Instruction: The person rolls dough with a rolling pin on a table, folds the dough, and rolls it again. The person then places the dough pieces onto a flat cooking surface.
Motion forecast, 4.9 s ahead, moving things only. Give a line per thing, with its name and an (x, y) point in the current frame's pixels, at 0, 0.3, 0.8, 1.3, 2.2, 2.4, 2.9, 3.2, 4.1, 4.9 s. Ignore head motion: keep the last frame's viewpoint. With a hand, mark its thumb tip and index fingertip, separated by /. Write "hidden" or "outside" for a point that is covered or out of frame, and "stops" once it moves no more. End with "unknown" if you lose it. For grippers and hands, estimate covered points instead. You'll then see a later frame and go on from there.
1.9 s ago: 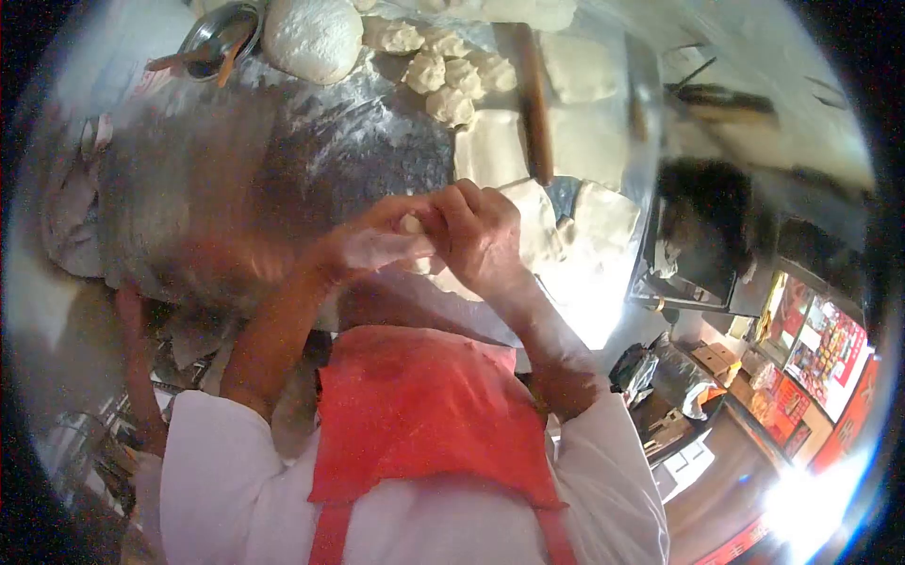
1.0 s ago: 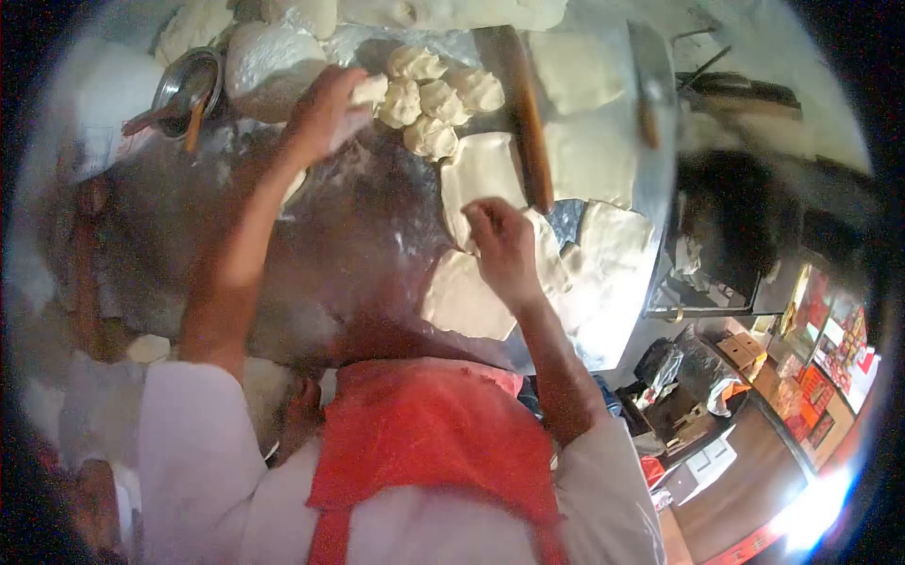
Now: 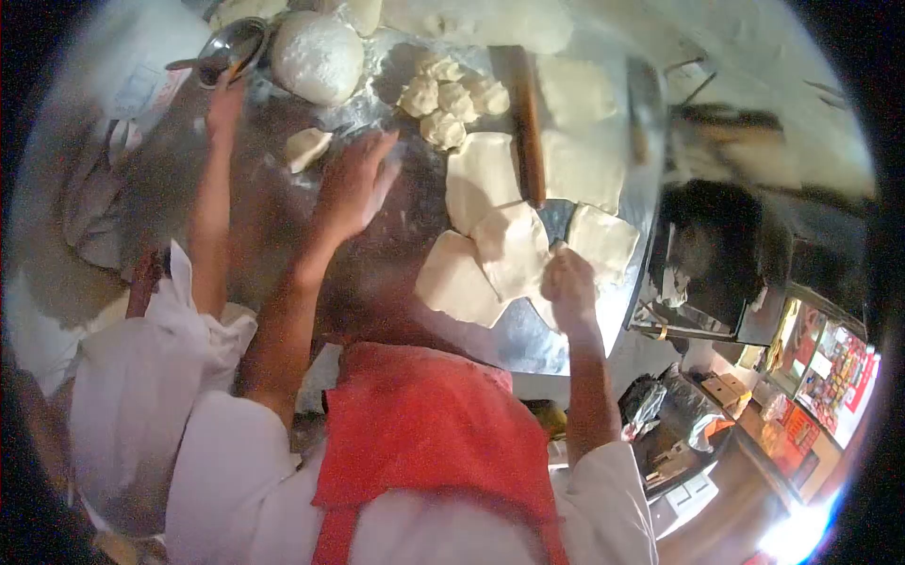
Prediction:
small dough lump: (357, 174) (335, 145) (335, 145) (335, 145) (335, 145) (335, 145) hidden hidden hidden hidden
small dough lump: (419, 96) (424, 94) (480, 262) (517, 328) (356, 148) stops
small dough lump: (443, 130) (443, 130) (443, 130) (443, 130) (443, 130) (450, 134) hidden hidden (364, 94) (364, 94)
small dough lump: (455, 100) (455, 100) (455, 100) (455, 100) (455, 100) (455, 100) (455, 100) (455, 100) (436, 139) (527, 290)
left hand: (397, 168)/(387, 131) (429, 110)/(410, 90) (484, 273)/(500, 247) (508, 344)/(524, 322) (419, 135)/(419, 121) (453, 143)/(452, 118) (395, 101)/(392, 79) (426, 76)/(443, 58) (455, 150)/(454, 138) (524, 326)/(544, 287)
right hand: (557, 251)/(552, 267) (489, 249)/(485, 246) (496, 237)/(491, 239) (532, 299)/(544, 306) (519, 232)/(515, 225) (505, 203)/(500, 196) (515, 254)/(509, 249) (524, 246)/(524, 239) (541, 245)/(533, 240) (608, 312)/(603, 326)

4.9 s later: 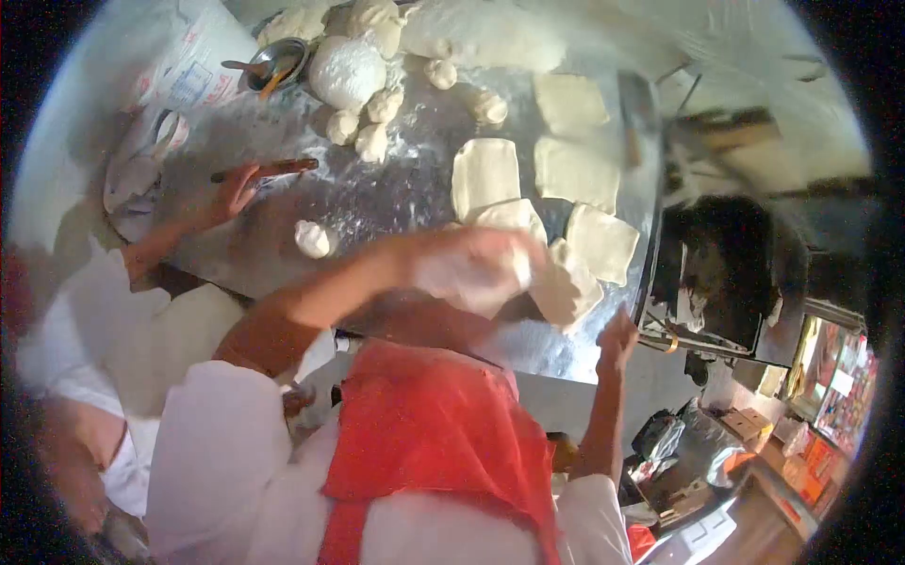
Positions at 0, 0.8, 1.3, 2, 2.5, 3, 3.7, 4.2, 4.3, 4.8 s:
flat dough sheet: (512, 220) (512, 220) (512, 220) (512, 220) (512, 220) (494, 231) (599, 337) (691, 347) (716, 338) (784, 253)
small dough lump: (518, 266) (431, 102) stops
left hand: (504, 276)/(526, 247) (419, 234)/(432, 229) unknown
right hand: (608, 305)/(604, 321) (477, 150)/(499, 128) unknown

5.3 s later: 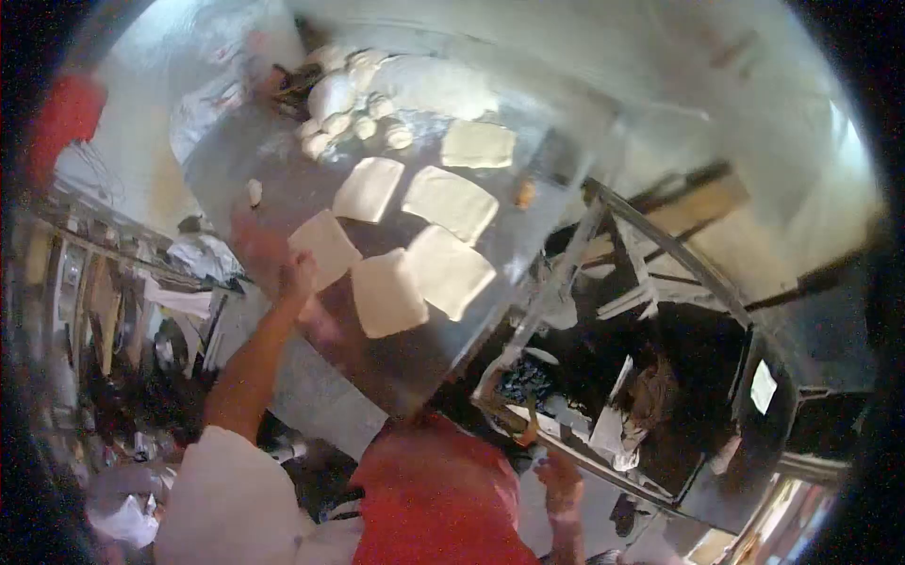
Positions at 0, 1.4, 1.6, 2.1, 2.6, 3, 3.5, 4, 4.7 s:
flat dough sheet: (324, 249) (753, 462) (760, 440) (754, 421) stops
flat dough sheet: (368, 189) (368, 189) (368, 189) (368, 189) (368, 189) (373, 189) (627, 391) (732, 493) (733, 470)
left hand: (310, 257)/(312, 253) (764, 447)/(762, 437) (767, 425)/(762, 404) (648, 410)/(649, 395) (344, 205)/(339, 202) (354, 195)/(353, 198) (612, 342)/(620, 330) (734, 472)/(735, 459) (714, 477)/(714, 475)
right hand: (545, 466)/(547, 453) (749, 473)/(753, 465) (769, 450)/(769, 448) (745, 415)/(748, 408) (629, 473)/(634, 460) (535, 441)/(543, 434) (654, 405)/(645, 383) (754, 499)/(738, 498) (726, 481)/(736, 468)

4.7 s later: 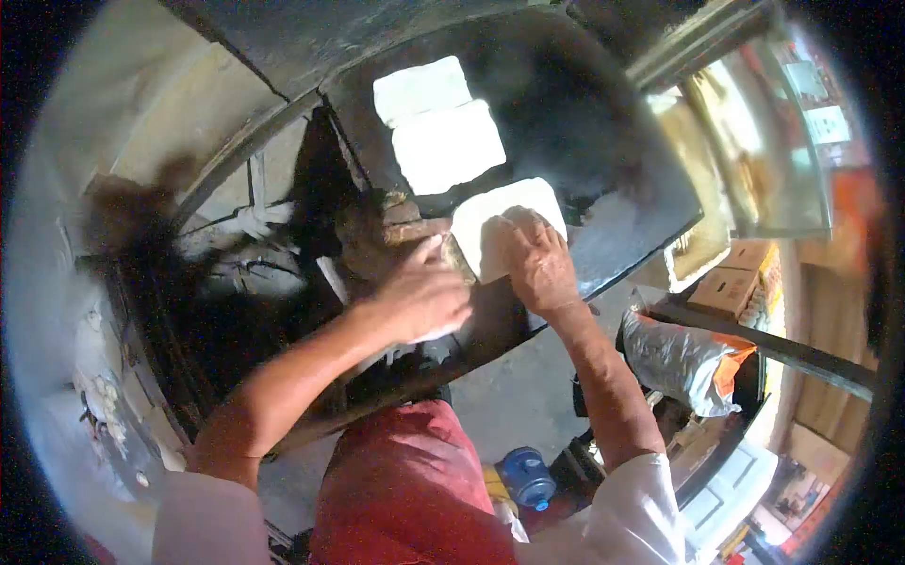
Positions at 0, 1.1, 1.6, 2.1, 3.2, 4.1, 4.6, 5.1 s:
flat dough sheet: (177, 464) (177, 464) (190, 451) (213, 478) (512, 70) stops
flat dough sheet: (138, 397) (138, 397) (138, 397) (138, 397) hidden (143, 391) (119, 404) (330, 315)
left hand: (453, 295)/(457, 286) (187, 437)/(187, 429) (171, 458)/(161, 452) (185, 497)/(182, 475) (246, 353)/(250, 339) (135, 400)/(134, 398) (116, 395)/(113, 378) (281, 324)/(288, 287)
right hand: (516, 249)/(508, 217) (358, 371)/(369, 331) (242, 492)/(236, 480) (228, 492)/(230, 458) (509, 162)/(501, 148) (269, 479)/(264, 462) (238, 457)/(230, 436) (368, 299)/(357, 281)

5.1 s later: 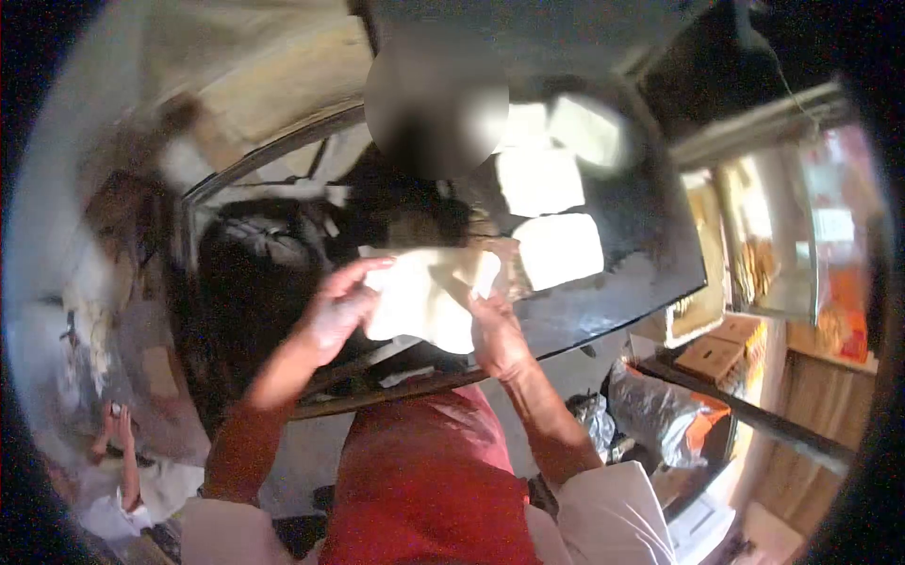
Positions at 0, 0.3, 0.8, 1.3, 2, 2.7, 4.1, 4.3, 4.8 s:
flat dough sheet: (428, 297) (610, 227) (621, 194) (613, 196) (624, 182) (609, 181) stops
flat dough sheet: (160, 370) (160, 370) (160, 370) (160, 370) (160, 370) (160, 370) (186, 392) (361, 384) (624, 258)
left hand: (377, 294)/(389, 263) (565, 222)/(580, 187) (545, 212)/(547, 178) (542, 213)/(541, 184) (585, 201)/(589, 171) (526, 219)/(530, 174) (168, 397)/(173, 374) (295, 406)/(311, 365) (568, 308)/(582, 262)
right hand: (464, 291)/(449, 274) (643, 232)/(628, 223) (611, 203)/(622, 184) (589, 152)/(597, 133) (601, 213)/(611, 186) (569, 219)/(588, 186) (256, 420)/(266, 384) (381, 385)/(379, 373) (654, 271)/(657, 268)

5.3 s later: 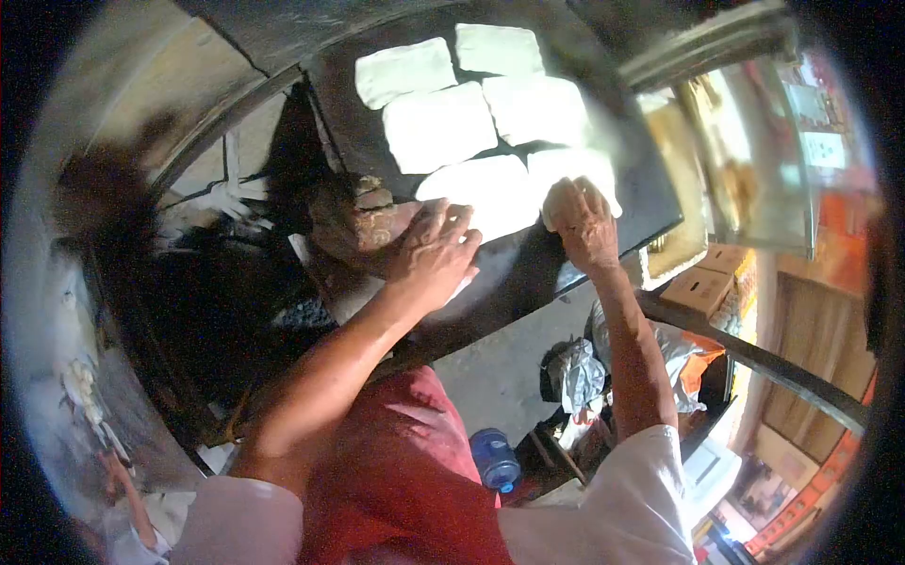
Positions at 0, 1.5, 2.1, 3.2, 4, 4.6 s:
flat dough sheet: hidden (105, 312) (145, 428) (516, 410) (507, 260) (507, 260)
left hand: (473, 270)/(473, 233) (95, 328)/(97, 328) (113, 442)/(111, 405) (475, 403)/(482, 378) (453, 107)/(424, 68) (513, 203)/(492, 152)
right hand: (557, 210)/(570, 176) (257, 474)/(257, 465) (170, 427)/(166, 409) (567, 429)/(556, 414) (537, 145)/(550, 102) (568, 191)/(573, 143)

